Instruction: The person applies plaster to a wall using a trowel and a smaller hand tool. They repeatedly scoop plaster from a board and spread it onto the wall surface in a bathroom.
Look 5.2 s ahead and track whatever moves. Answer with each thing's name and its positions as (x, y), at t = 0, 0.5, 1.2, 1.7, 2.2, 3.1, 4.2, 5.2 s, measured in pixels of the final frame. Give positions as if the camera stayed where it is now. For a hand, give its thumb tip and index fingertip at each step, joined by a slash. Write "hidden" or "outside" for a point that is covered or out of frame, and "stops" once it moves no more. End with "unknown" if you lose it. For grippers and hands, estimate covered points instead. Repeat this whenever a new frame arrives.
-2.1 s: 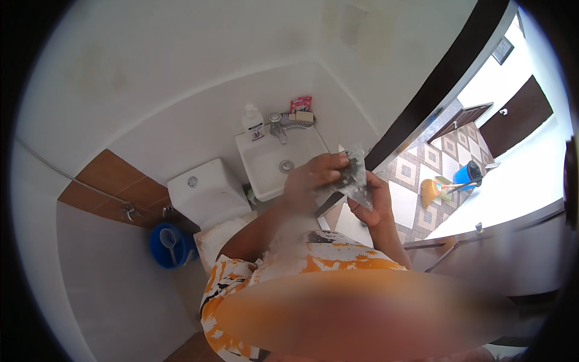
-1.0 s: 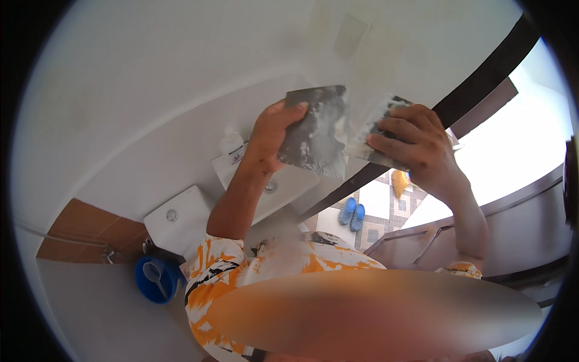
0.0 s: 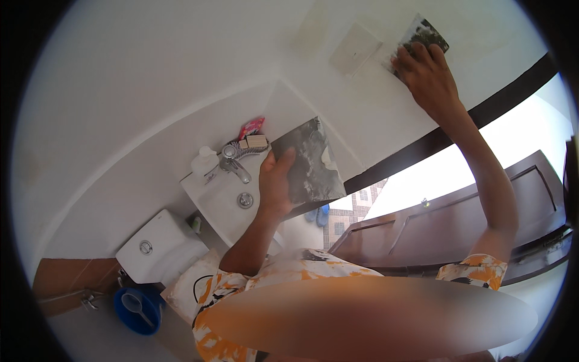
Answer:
larger steel plastering blade: (308, 164) (307, 170) (289, 173) (287, 169) (288, 176) (304, 204) (254, 190) (230, 204)
smaller dark plastering blade: (417, 46) (414, 63) (405, 92) (403, 126) (345, 172) (339, 217) (318, 215) (295, 218)
left hand: (289, 150)/(293, 141) (287, 155)/(293, 147) (269, 159)/(274, 150) (267, 157)/(275, 149) (270, 161)/(279, 151) (293, 204)/(297, 199) (242, 194)/(249, 182) (219, 205)/(225, 192)
right hand: (413, 74)/(399, 61) (407, 86)/(394, 73) (394, 107)/(383, 91) (389, 141)/(381, 124) (350, 185)/(341, 171) (342, 232)/(339, 222) (323, 209)/(313, 205) (299, 211)/(289, 208)

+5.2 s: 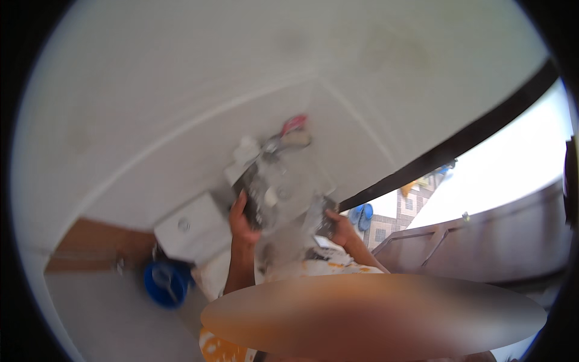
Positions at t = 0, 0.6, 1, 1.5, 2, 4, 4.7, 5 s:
larger steel plastering blade: (255, 193) (265, 180) (257, 170) (255, 173) (246, 185) (174, 311) (203, 314) (204, 314)
smaller dark plastering blade: (322, 216) (317, 206) (322, 207) (306, 200) (309, 196) (197, 206) outside outside
left hand: (244, 193)/(253, 182) (259, 182)/(264, 169) (255, 176)/(259, 160) (248, 179)/(251, 165) (238, 190)/(241, 176) (189, 316)/(176, 310) (203, 325)/(196, 316) (205, 325)/(199, 320)
right hand: (327, 209)/(318, 206) (318, 204)/(313, 202) (323, 205)/(316, 202) (317, 200)/(310, 199) (312, 200)/(305, 199) (207, 192)/(191, 184) unknown

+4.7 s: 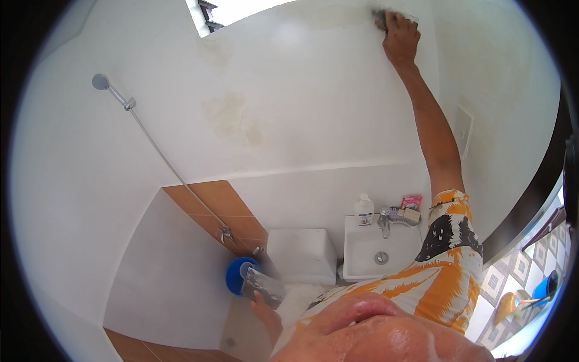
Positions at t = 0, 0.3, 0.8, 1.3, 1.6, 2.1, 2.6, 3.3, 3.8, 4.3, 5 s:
larger steel plastering blade: (263, 287) (263, 290) (266, 286) (260, 302) (260, 298) (256, 303) (258, 305) (255, 312) (261, 293) (262, 299) (255, 306)
smaller dark plastering blade: (394, 21) (393, 19) (318, 39) (385, 27) (344, 39) (333, 63) (331, 29) (385, 15) (396, 8) (320, 26) (374, 1)
left hand: (256, 290)/(257, 286) (256, 294)/(255, 291) (260, 293)/(259, 289) (253, 305)/(255, 303) (253, 300)/(254, 297) (248, 305)/(249, 303) (253, 308)/(249, 306) (261, 319)/(250, 314) (254, 296)/(256, 292) (260, 304)/(255, 303) (247, 308)/(250, 303)
right hand: (393, 32)/(385, 14) (397, 32)/(396, 19) (331, 47)/(322, 32) (388, 42)/(386, 26) (345, 46)/(345, 31) (340, 62)/(324, 48) (326, 34)/(335, 18) (384, 21)/(379, 8) (392, 18)/(399, 11) (332, 34)/(319, 19) (374, 12)/outside

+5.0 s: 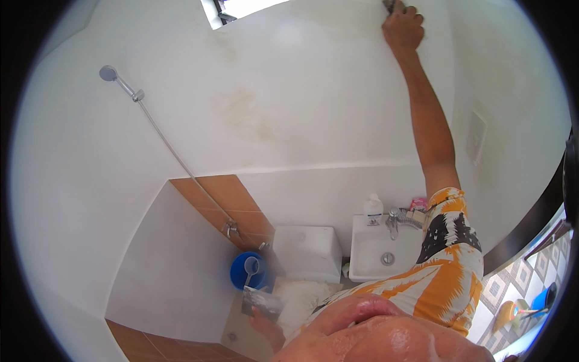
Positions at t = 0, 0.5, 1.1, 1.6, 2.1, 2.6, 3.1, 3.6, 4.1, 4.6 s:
larger steel plastering blade: (261, 304) (267, 280) (235, 342) outside outside outside (307, 325) (278, 298) (283, 291) (290, 300)
smaller dark plastering blade: (392, 6) (296, 44) (279, 289) (327, 315) (324, 325) (327, 327) (323, 315) (328, 284) (333, 252) (308, 261)
left hand: (253, 306)/(256, 301) (262, 289)/(268, 283) (224, 352)/(225, 343) outside outside outside (299, 329)/(301, 326) (287, 310)/(279, 301) (281, 302)/(287, 298) (279, 307)/(281, 302)
right hand: (391, 17)/(399, 3) (289, 53)/(293, 43) (293, 288)/(280, 290) (333, 314)/(330, 314) (328, 330)/(328, 329) (331, 328)/(329, 327) (332, 312)/(315, 316) (329, 276)/(323, 280) (329, 244)/(321, 247) (315, 261)/(307, 252)

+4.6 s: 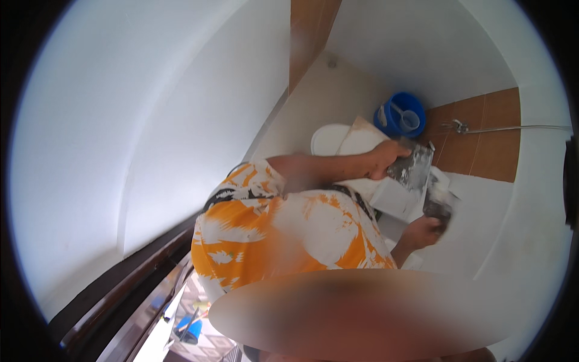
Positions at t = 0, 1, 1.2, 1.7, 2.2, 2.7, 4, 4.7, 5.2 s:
larger steel plastering blade: (412, 166) (388, 121) (401, 129) (481, 188) (474, 118) (394, 79) (374, 93) (362, 89) (360, 89)
smaller dark plastering blade: (440, 205) (403, 183) (394, 204) (467, 253) (481, 301) hidden hidden hidden hidden
left hand: (409, 151)/(411, 154) (386, 108)/(396, 110) (399, 116)/(407, 120) (491, 178)/(492, 181) (480, 101)/(481, 105) (395, 66)/(398, 70) (370, 81)/(374, 85) (361, 81)/(364, 82) (356, 100)/(361, 82)
right hand: (437, 213)/(448, 209) (407, 191)/(409, 183) (397, 207)/(403, 203) (452, 258)/(471, 253) (479, 301)/(487, 299) unknown

